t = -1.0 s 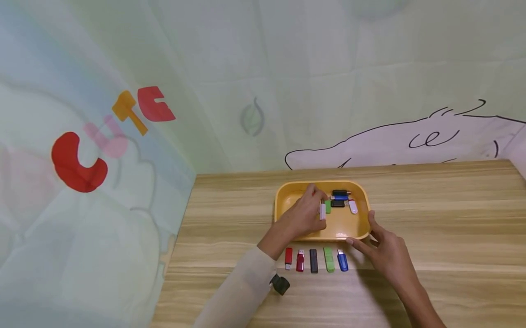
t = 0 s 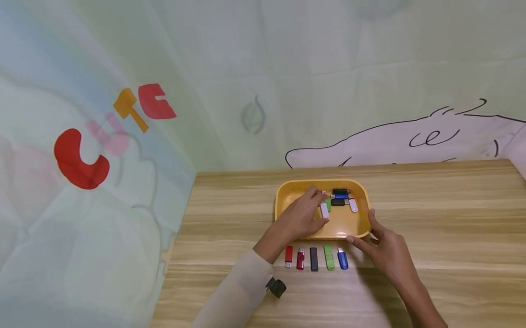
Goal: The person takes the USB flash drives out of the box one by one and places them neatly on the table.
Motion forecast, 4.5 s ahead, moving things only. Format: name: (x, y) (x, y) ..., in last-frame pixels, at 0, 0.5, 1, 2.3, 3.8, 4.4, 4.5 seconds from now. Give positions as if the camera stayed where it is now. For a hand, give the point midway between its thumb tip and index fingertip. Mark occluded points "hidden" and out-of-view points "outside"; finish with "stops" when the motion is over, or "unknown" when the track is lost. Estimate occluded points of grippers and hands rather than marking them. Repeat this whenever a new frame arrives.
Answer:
white USB flash drive: (325, 210) (327, 211) (330, 215) (337, 232) (353, 260) stops
left hand: (317, 209) (320, 210) (323, 215) (330, 232) (347, 259) stops

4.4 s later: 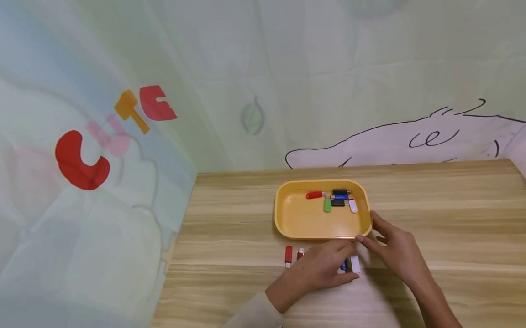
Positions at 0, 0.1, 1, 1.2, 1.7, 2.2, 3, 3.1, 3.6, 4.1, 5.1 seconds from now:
left hand: (347, 262) (347, 262) (346, 260) (347, 260) (346, 260) (347, 261) (348, 260) (347, 258) (335, 238) (323, 215) (311, 200)

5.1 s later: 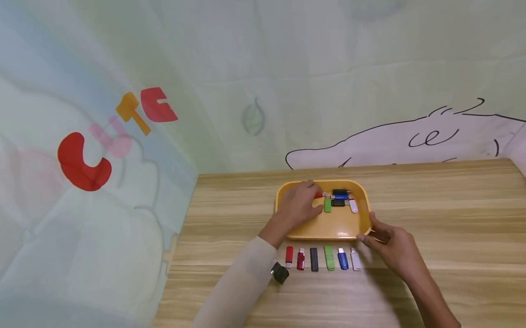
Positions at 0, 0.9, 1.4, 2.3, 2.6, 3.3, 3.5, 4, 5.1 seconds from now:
green USB flash drive: (327, 205) (328, 203) (328, 204) (327, 206) (327, 209) (326, 211) (324, 213) (324, 217) (313, 224)
left hand: (311, 200) (319, 201) (319, 203) (318, 207) (317, 209) (317, 212) (316, 213) (314, 217) (305, 224)

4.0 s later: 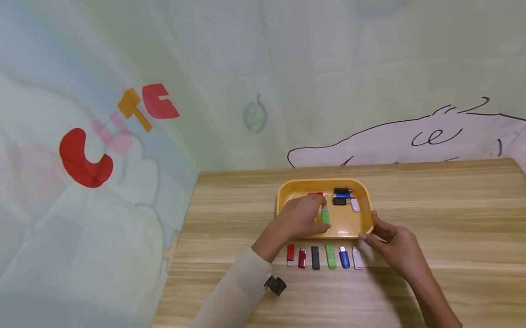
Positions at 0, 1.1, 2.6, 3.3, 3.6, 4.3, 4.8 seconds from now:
green USB flash drive: (325, 215) (315, 223) (292, 246) (292, 261) (290, 270) (289, 285) (288, 287)
left hand: (316, 215) (307, 222) (285, 245) (284, 260) (283, 268) (281, 283) (282, 286)

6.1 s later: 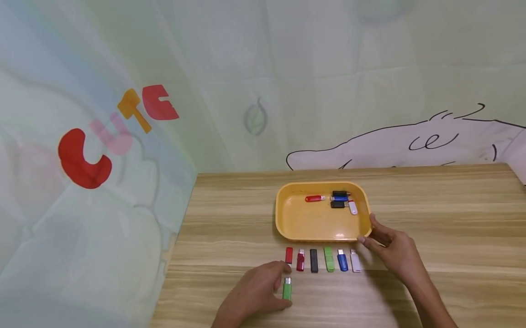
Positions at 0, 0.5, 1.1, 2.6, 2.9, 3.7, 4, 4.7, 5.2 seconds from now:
left hand: (281, 286) (279, 265) (282, 239) (295, 204) (297, 200) (305, 199) (306, 202) (305, 205) (307, 206)

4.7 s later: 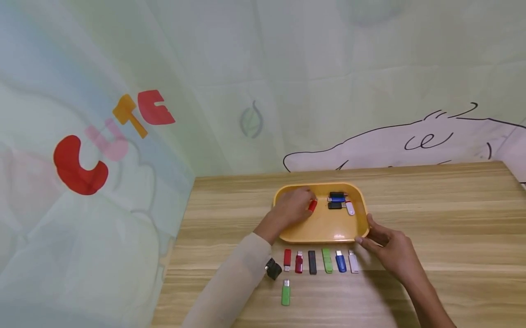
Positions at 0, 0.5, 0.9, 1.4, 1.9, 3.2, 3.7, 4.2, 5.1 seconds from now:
red USB flash drive: (312, 205) (312, 207) (309, 208) (311, 211) (311, 211) (308, 217) (307, 221) (307, 225) (306, 240)
left hand: (303, 207) (305, 208) (303, 211) (301, 214) (303, 214) (301, 219) (301, 224) (300, 228) (299, 243)

